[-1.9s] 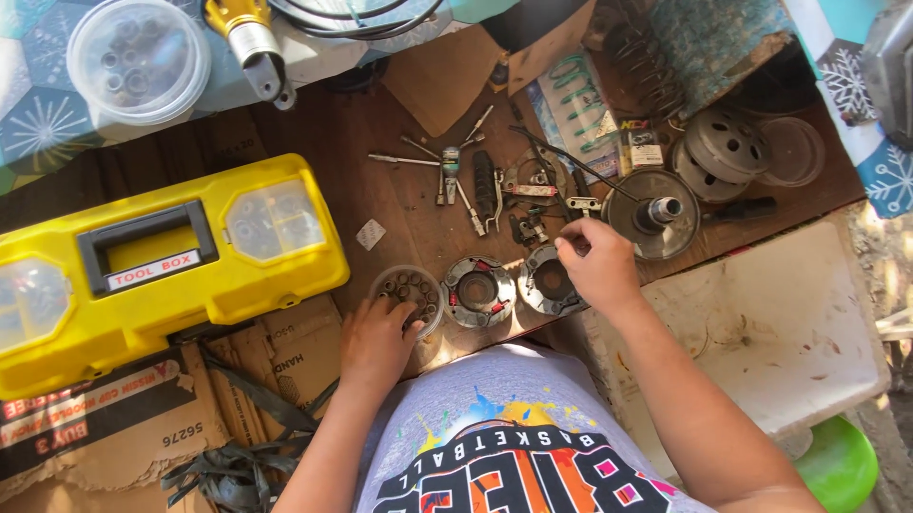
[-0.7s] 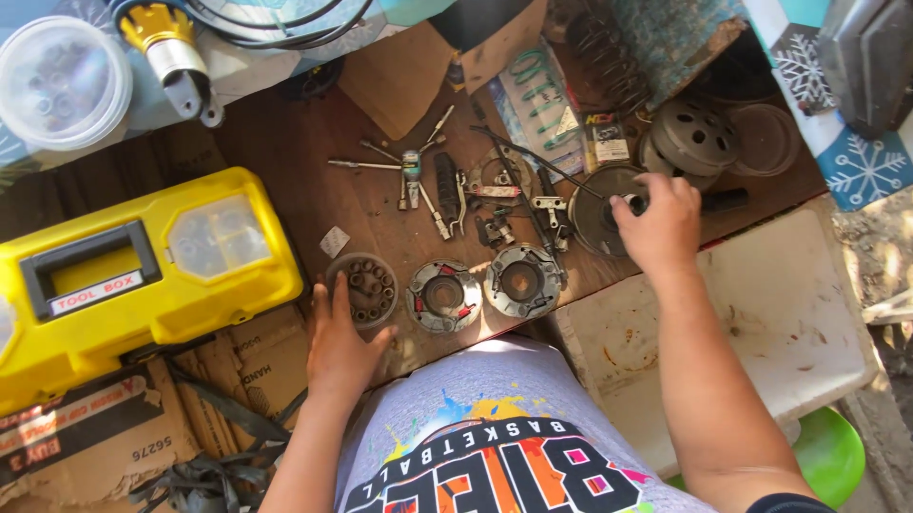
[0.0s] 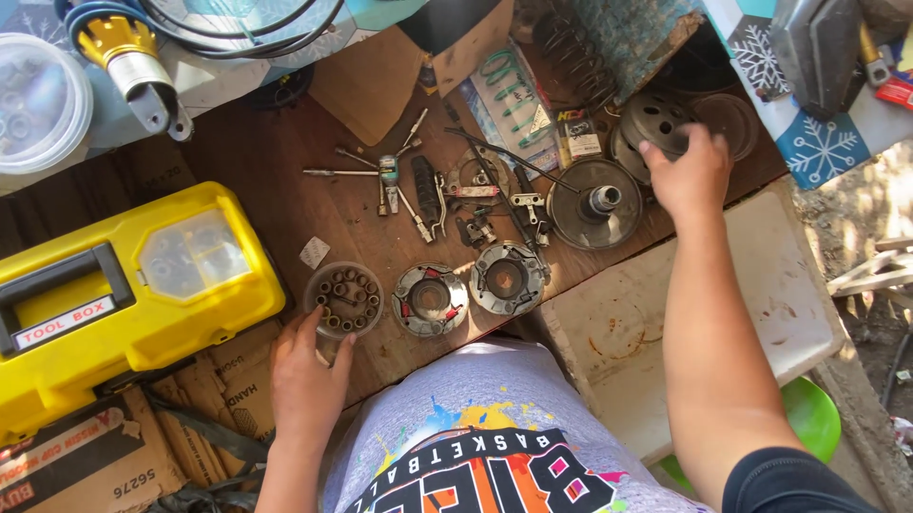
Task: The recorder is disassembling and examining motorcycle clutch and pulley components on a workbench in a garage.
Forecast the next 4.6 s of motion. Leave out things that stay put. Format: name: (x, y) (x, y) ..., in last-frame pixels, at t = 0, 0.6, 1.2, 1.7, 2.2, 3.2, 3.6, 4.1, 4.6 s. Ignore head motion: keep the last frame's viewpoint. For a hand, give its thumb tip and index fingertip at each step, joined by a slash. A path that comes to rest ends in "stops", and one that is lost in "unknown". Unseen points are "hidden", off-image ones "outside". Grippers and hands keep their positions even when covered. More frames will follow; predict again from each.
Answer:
metal pulley with shaft: (595, 204) (595, 204) (587, 212) (591, 215) (615, 271) (368, 449) outside (426, 490) (647, 346)
left hand: (351, 339)/(318, 309) (356, 337)/(330, 312) (373, 323)/(349, 296) (366, 330)/(346, 302) (458, 339)/(446, 285) (417, 500)/(362, 323) outside/(284, 343) (428, 440)/(459, 330) (540, 382)/(517, 330)
right hand: (640, 149)/(676, 133) (602, 171)/(636, 156) (579, 203)/(620, 214) (595, 201)/(627, 226) (666, 266)/(640, 281) (477, 420)/(418, 322) (447, 450)/(371, 324) (436, 507)/(477, 337) (623, 348)/(651, 336)

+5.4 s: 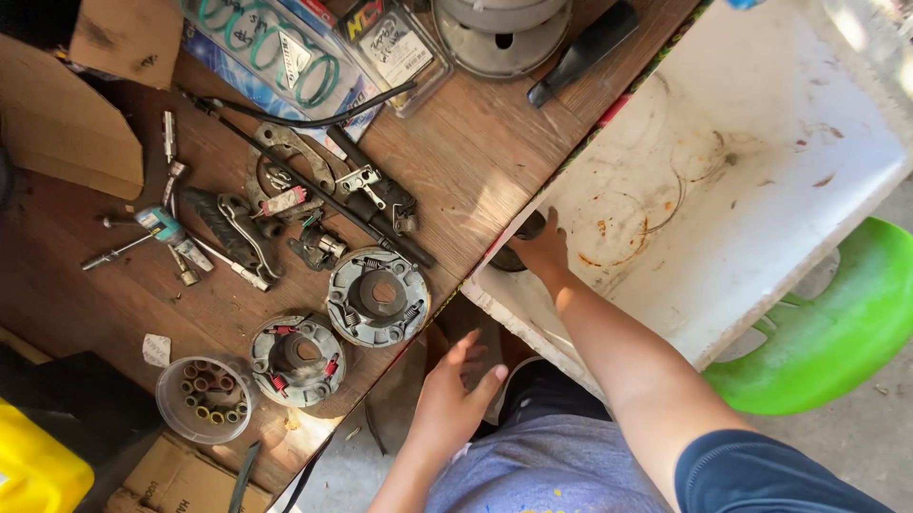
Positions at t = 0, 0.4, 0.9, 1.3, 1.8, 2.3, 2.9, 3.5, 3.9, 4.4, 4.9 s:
metal pulley with shaft: (516, 244) (530, 256) (512, 236) (544, 268) hidden hidden hidden hidden hidden hidden hidden
left hand: (502, 370)/(475, 330) (506, 373)/(473, 328) (477, 404)/(449, 363) (469, 419)/(439, 378) outside/(505, 501) outside unknown
right hand: (505, 236)/(557, 203) (592, 322)/(600, 311) (506, 226)/(528, 233) (552, 242)/(578, 253) outside outside outside outside outside outside outside

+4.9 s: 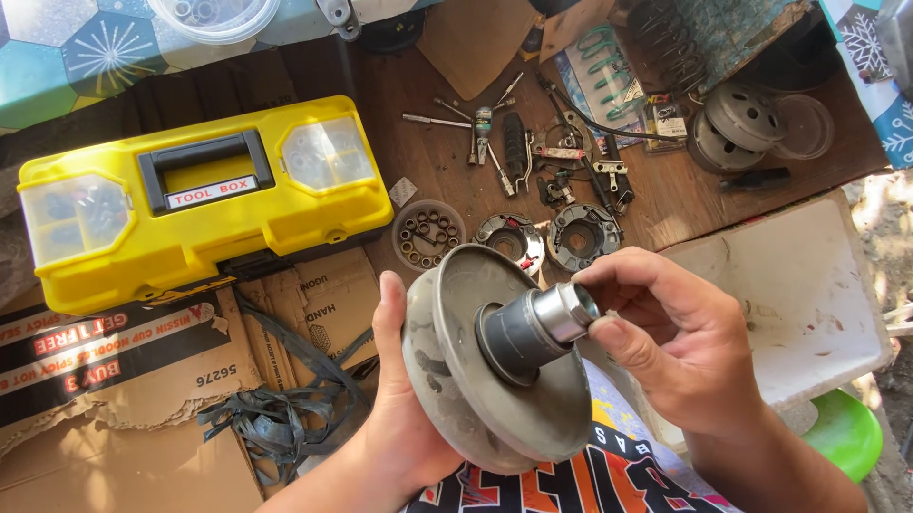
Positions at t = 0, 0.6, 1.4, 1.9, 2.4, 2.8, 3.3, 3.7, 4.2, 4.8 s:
metal pulley with shaft: (499, 353) (510, 363) (525, 360) (636, 320) (674, 302) (649, 296) (600, 294) stops
left hand: (379, 281)/(522, 296) (377, 281)/(531, 301) (403, 274)/(552, 305) (580, 273)/(629, 295) (632, 260)/(652, 301) (627, 289)/(595, 273) (575, 308)/(558, 296) (559, 300)/(541, 279) (501, 293)/(492, 222) (499, 292)/(481, 207)
right hand: (602, 326)/(591, 275) (610, 302)/(588, 267) (607, 318)/(593, 269) (635, 401)/(671, 237) (678, 368)/(704, 258) (629, 302)/(673, 290) (580, 293)/(619, 295) (626, 295)/(645, 295) (561, 282)/(576, 204) (542, 271)/(562, 223)

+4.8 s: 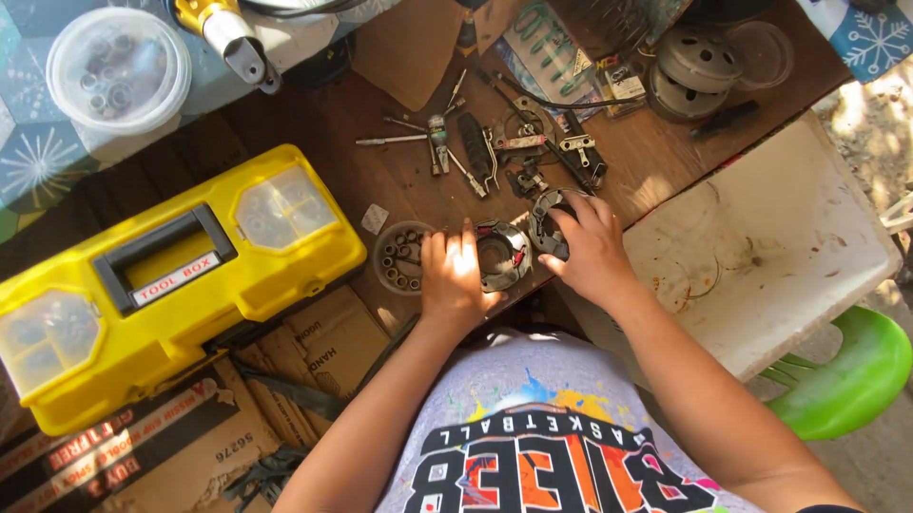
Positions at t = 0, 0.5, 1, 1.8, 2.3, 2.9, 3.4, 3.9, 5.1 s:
triangular metal ring plates: (522, 131) (522, 131) (522, 131) (525, 124) (574, 55) (425, 302) (417, 324) (409, 325) (412, 314)
left hand: (503, 296)/(463, 218) (466, 299)/(453, 275) (477, 317)/(459, 286) (474, 322)/(450, 296) (467, 319)/(444, 286) (407, 295)/(423, 288) (374, 314)/(390, 317) (370, 315)/(388, 312) (372, 303)/(388, 306)
right hand: (541, 264)/(549, 212) (531, 280)/(524, 231) (559, 237)/(562, 200) (534, 128)/(558, 113) (595, 50)/(596, 34) (530, 237)/(519, 209) (527, 271)/(508, 221) (510, 271)/(495, 221) (495, 291)/(481, 221)

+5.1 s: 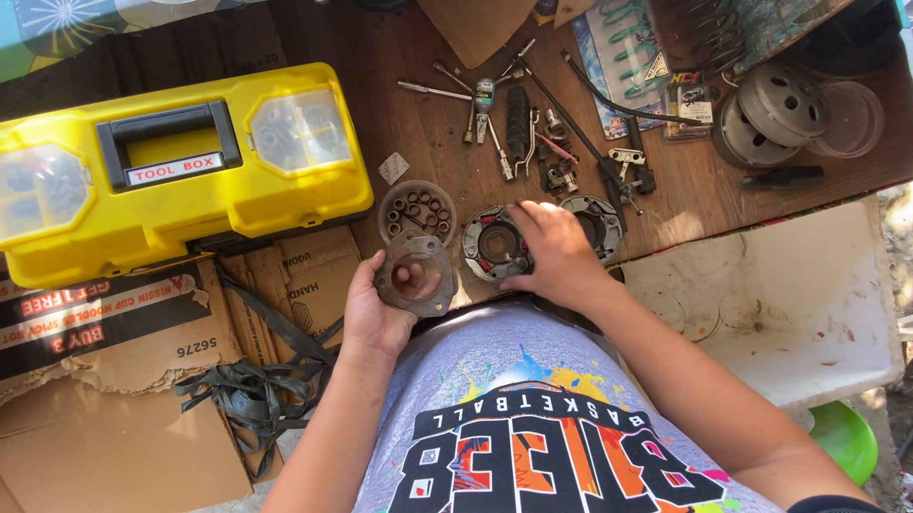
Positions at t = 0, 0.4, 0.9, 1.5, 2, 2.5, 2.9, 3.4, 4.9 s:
triangular metal ring plates: (415, 276) (422, 277) (414, 279) (460, 243) (462, 231) (475, 277) (557, 305) (650, 326) hidden
left hand: (379, 254)/(394, 261) (379, 261)/(430, 232) (352, 246)/(420, 232) (380, 206)/(436, 182) (421, 201)/(456, 167) (452, 234)/(503, 243) (532, 244)/(574, 260) (583, 298)/(573, 279) (530, 289)/(511, 264)
right hand: (503, 279)/(512, 205) (489, 296)/(481, 200) (579, 283)/(569, 189) (454, 302)/(496, 194) (431, 299)/(512, 196) (475, 325)/(479, 229) (554, 343)/(574, 257) (633, 328)/(666, 315) (639, 287)/(658, 276)

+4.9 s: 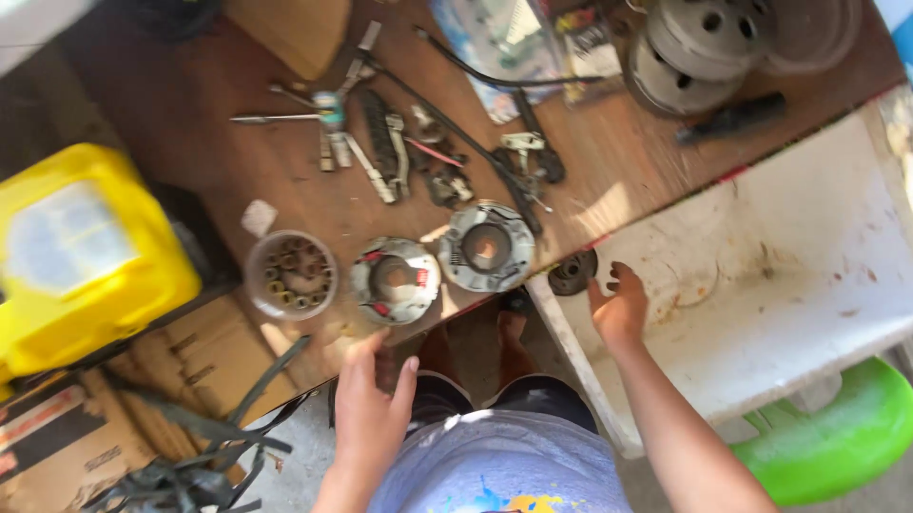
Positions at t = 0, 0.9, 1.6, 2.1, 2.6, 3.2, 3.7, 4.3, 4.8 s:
grey clutch shoe assembly: (486, 248) (585, 276) (604, 299) (610, 266) (614, 330) (573, 392) (583, 399) (610, 378) (560, 285)
clutch shoe assembly with red springs: (394, 281) (403, 294) (383, 274) (376, 277) (454, 335) (548, 385) (564, 391) (592, 375) (540, 296)
left hand: (415, 364)/(391, 334) (409, 353)/(398, 259) (416, 324)/(404, 228) (406, 318)/(398, 224) (503, 375)/(451, 273) (554, 352)/(601, 364) (567, 349)/(609, 369) (587, 353)/(597, 369) (498, 395)/(493, 378)
right hand: (592, 282)/(613, 264) (577, 361)/(609, 235) (631, 292)/(624, 292) (617, 239)/(611, 251) (616, 347)/(620, 332) (580, 461)/(670, 377) (588, 482)/(635, 363) (621, 402)/(611, 334) (544, 282)/(595, 286)

